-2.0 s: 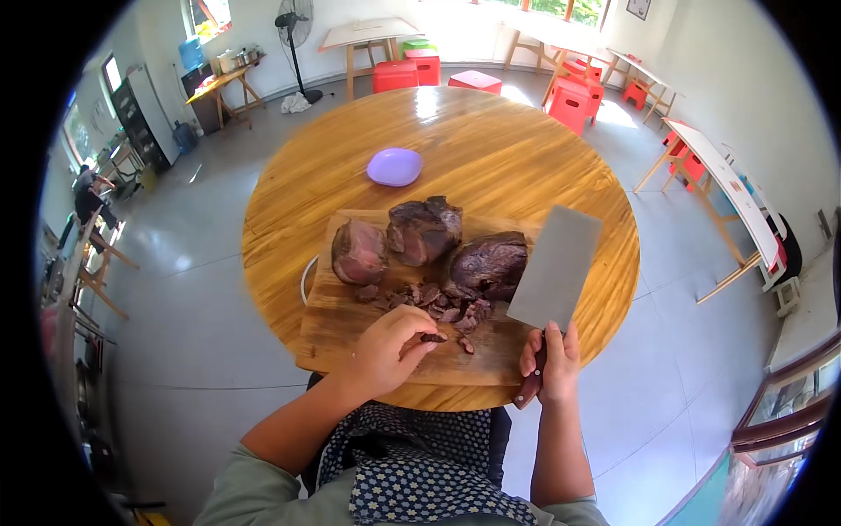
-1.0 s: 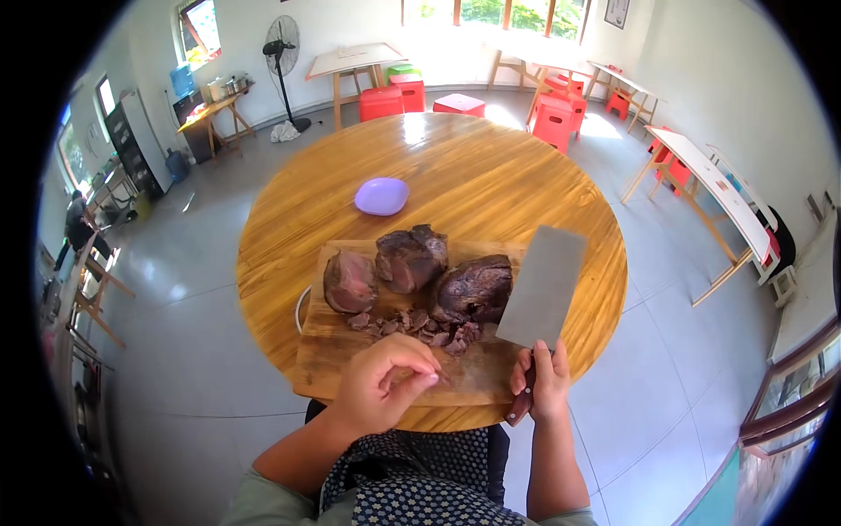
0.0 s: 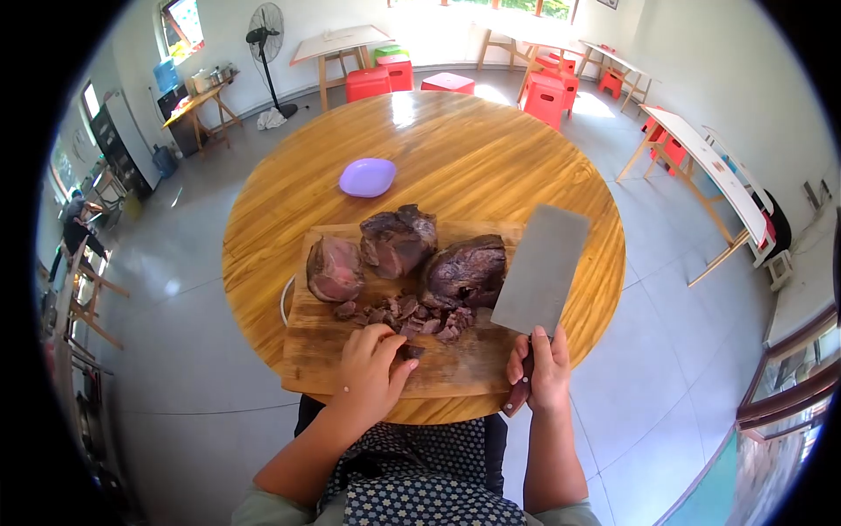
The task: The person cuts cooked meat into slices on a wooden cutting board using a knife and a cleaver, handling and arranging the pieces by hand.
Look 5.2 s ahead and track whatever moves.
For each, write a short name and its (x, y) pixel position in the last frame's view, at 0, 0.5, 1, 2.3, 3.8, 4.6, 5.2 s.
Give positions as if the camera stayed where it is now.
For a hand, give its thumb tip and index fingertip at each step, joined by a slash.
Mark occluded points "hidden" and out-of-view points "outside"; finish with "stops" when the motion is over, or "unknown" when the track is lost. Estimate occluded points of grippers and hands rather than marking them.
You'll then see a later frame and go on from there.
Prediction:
steel cleaver with dark wooden handle: (539, 281) (538, 282) (537, 279) (534, 280) (531, 281) (535, 279) (425, 315)
small dark piece of meat: (413, 351) (402, 359) (370, 361) (352, 369) (351, 372) (360, 362) (356, 360)
left hand: (409, 363)/(403, 343) (410, 370)/(401, 347) (383, 372)/(366, 350) (354, 373)/(351, 359) (355, 374)/(348, 365) (358, 366)/(354, 359) (355, 367)/(353, 364)
right hand: (537, 331)/(534, 328) (539, 331)/(534, 327) (540, 329)/(536, 326) (540, 328)/(537, 332) (537, 328)/(536, 330) (539, 329)/(538, 336) (465, 405)/(473, 381)

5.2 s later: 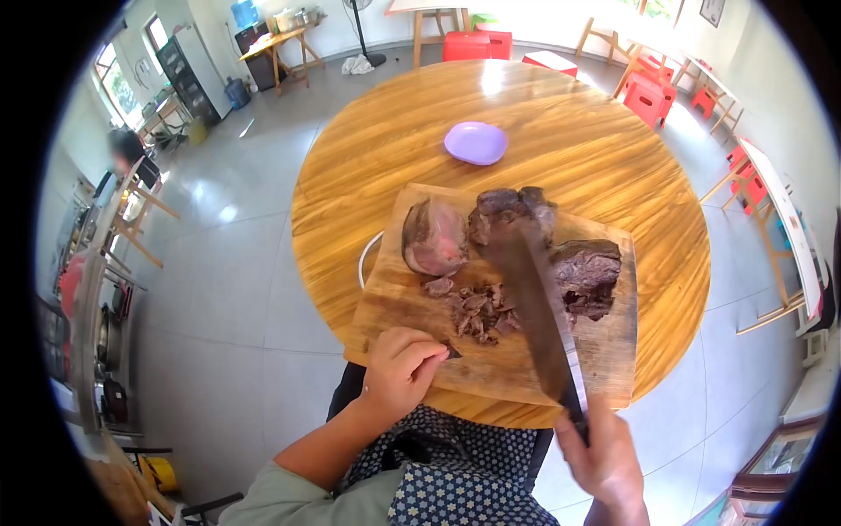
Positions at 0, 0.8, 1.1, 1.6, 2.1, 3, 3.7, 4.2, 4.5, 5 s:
steel cleaver with dark wooden handle: (541, 320) (460, 371) (473, 385) (465, 370) (530, 287) (641, 306) (640, 306) (663, 307) (655, 303) (655, 302)
left hand: (440, 355)/(440, 352) (435, 357)/(436, 351) (434, 361)/(437, 349) (431, 363)/(438, 347) (435, 359)/(434, 349) (476, 362)/(473, 351) (474, 493)/(481, 490) (393, 309)/(383, 289) stops
right hand: (560, 425)/(574, 402) (510, 450)/(515, 431) (518, 455)/(518, 433) (531, 443)/(523, 401) (532, 381)/(527, 368) (635, 361)/(631, 349) (631, 361)/(628, 359) (652, 344)/(649, 345) (644, 345)/(640, 345) (646, 345)/(642, 343)

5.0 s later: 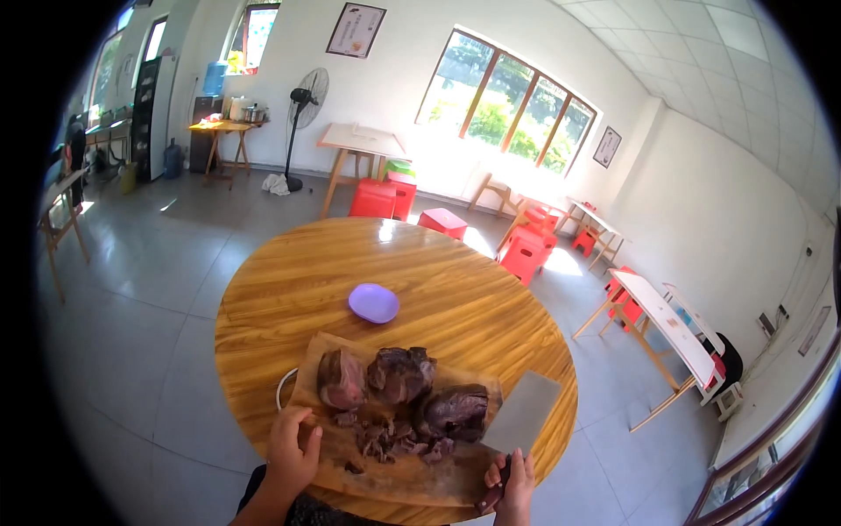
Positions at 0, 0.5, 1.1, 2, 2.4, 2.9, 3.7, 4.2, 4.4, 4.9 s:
steel cleaver with dark wooden handle: (520, 421) (520, 421) (519, 421) (521, 419) (523, 419) (522, 418) (521, 417) (522, 416) (492, 415) (357, 453)
brown meat chunk with pink cut face: (340, 379) (340, 379) (340, 379) (340, 379) (340, 379) (340, 379) (321, 351) (329, 439) stops
small dark piece of meat: (353, 467) (353, 467) (353, 467) (361, 469) (390, 478) (433, 478) (433, 478) (433, 478) (433, 478) hidden
left hand: (316, 431)/(307, 414) (318, 432)/(309, 414) (320, 432)/(310, 413) (360, 476)/(360, 465) (392, 485)/(393, 474) (372, 415)/(358, 389) (321, 348)/(307, 332) (342, 466)/(312, 429) (344, 473)/(315, 440) (341, 474)/(313, 443)
right hand: (519, 451)/(515, 451) (519, 451)/(515, 449) (520, 448)/(515, 455) (520, 451)/(517, 458) (519, 450)/(515, 456) (518, 450)/(515, 456) (518, 450)/(514, 455) (530, 452)/(520, 459) (504, 472)/(498, 471) (406, 516)/(403, 501)

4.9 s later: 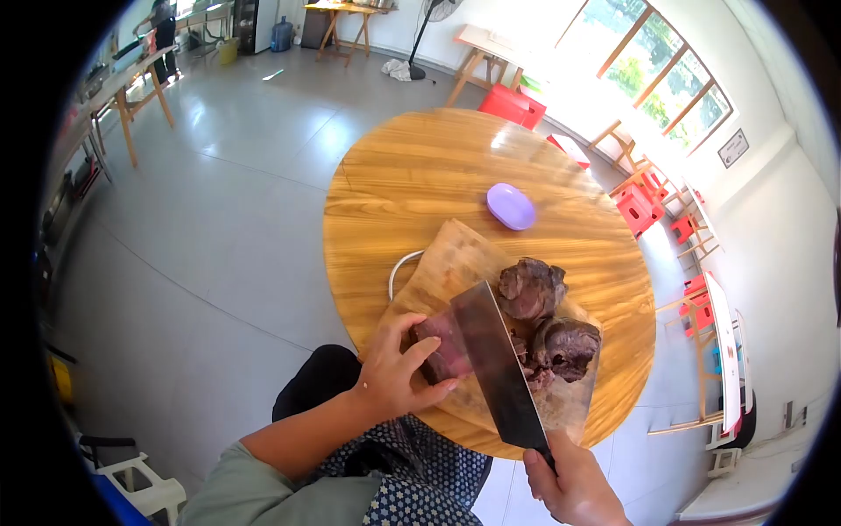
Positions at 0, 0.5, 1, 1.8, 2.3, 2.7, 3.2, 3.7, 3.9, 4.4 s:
steel cleaver with dark wooden handle: (499, 368) (489, 368) (461, 324) (448, 309) (455, 331) (480, 363) (447, 318) (460, 346) (427, 302) (476, 351)
brown meat chunk with pink cut face: (443, 346) (439, 349) (432, 348) (432, 346) (435, 349) (432, 349) (429, 333) (424, 331) (427, 335) (416, 333)
left hand: (449, 382)/(435, 342) (445, 380)/(433, 333) (442, 376)/(430, 331) (443, 376)/(429, 335) (441, 377)/(432, 335) (442, 378)/(428, 335) (438, 360)/(420, 314) (431, 365)/(422, 316) (431, 365)/(419, 318) (433, 365)/(413, 315)
right hand: (530, 451)/(530, 433) (521, 441)/(534, 441) (501, 397)/(512, 390) (491, 377)/(503, 375) (486, 406)/(503, 403) (509, 429)/(519, 426) (478, 384)/(489, 379) (493, 418)/(501, 406) (453, 371)/(466, 365) (498, 406)/(498, 408)

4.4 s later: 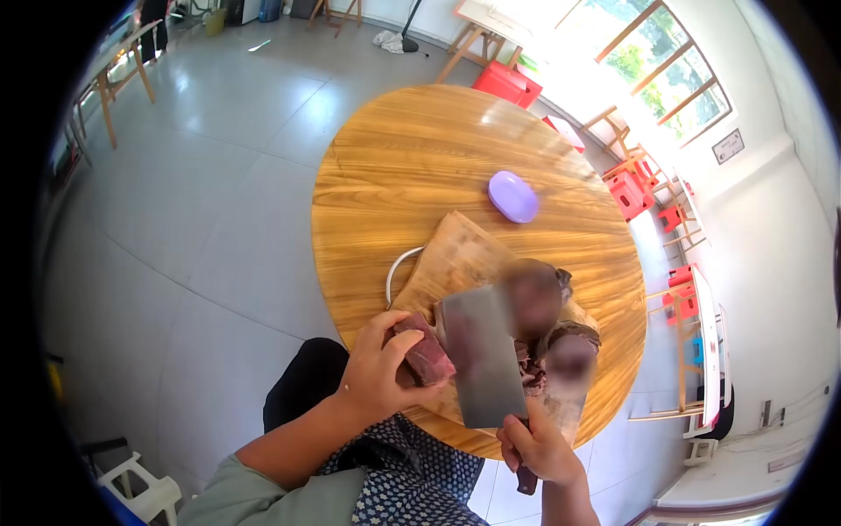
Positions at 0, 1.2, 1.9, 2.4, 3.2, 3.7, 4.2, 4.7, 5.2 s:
steel cleaver with dark wooden handle: (482, 362) (451, 377) (448, 352) (457, 338) (617, 395) (616, 391) (620, 399) (549, 409) (529, 422)
brown meat chunk with pink cut face: (423, 350) hidden (417, 367) (416, 375) (478, 276) stops
small dark piece of meat: hidden (524, 412) (524, 412) (524, 412) (524, 412) (537, 410) (526, 404) (506, 398) (506, 400)
right hand: (504, 419)/(504, 421) (481, 447)/(495, 440) (488, 408)/(490, 397) (483, 394)/(489, 383) (603, 418)/(598, 419) (600, 418)/(597, 416) (596, 440)/(597, 426) (555, 473)/(559, 466) (554, 479)/(561, 473)

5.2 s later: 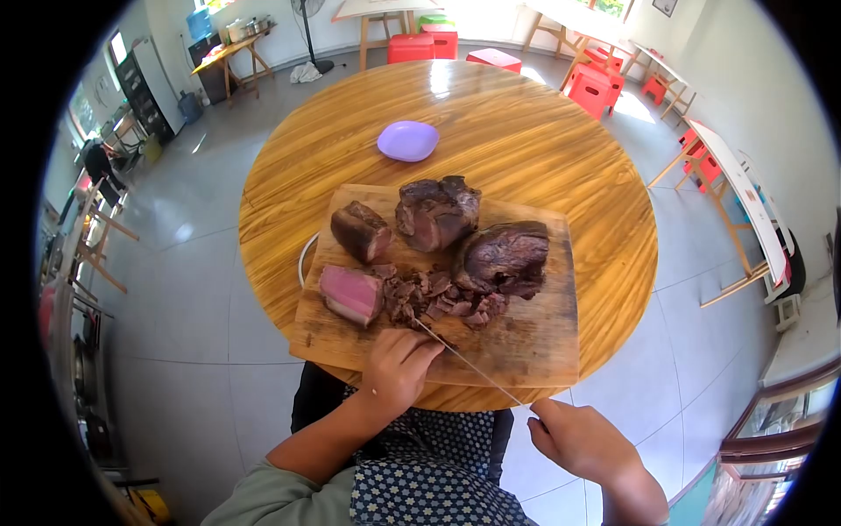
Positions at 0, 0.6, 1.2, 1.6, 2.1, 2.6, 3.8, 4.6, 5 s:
steel cleaver with dark wooden handle: (469, 363) (483, 368) (522, 329) (555, 290) (561, 288) (567, 287) (568, 276) stops
thick pink slab of meat: (351, 293) (351, 293) (351, 293) (351, 293) (351, 293) (351, 293) (351, 293) (351, 299) (339, 316)
small dark piece of meat: (443, 345) (453, 345) hidden hidden hidden hidden hidden (464, 345) (464, 345)
left hand: (428, 354)/(438, 344) (436, 362)/(445, 345) (436, 359)/(442, 350) (449, 329)/(448, 319) (473, 462)/(493, 444) (449, 447)/(472, 421) (454, 384)/(460, 374) (346, 319)/(350, 267) (333, 335)/(333, 298)
right hand: (530, 429)/(542, 419) (552, 419)/(553, 411) (563, 394)/(563, 391) (560, 349)/(553, 337) (567, 345)/(563, 335) (571, 339)/(567, 327) (573, 332)/(566, 322) (573, 329)/(567, 318) (568, 331)/(565, 310)

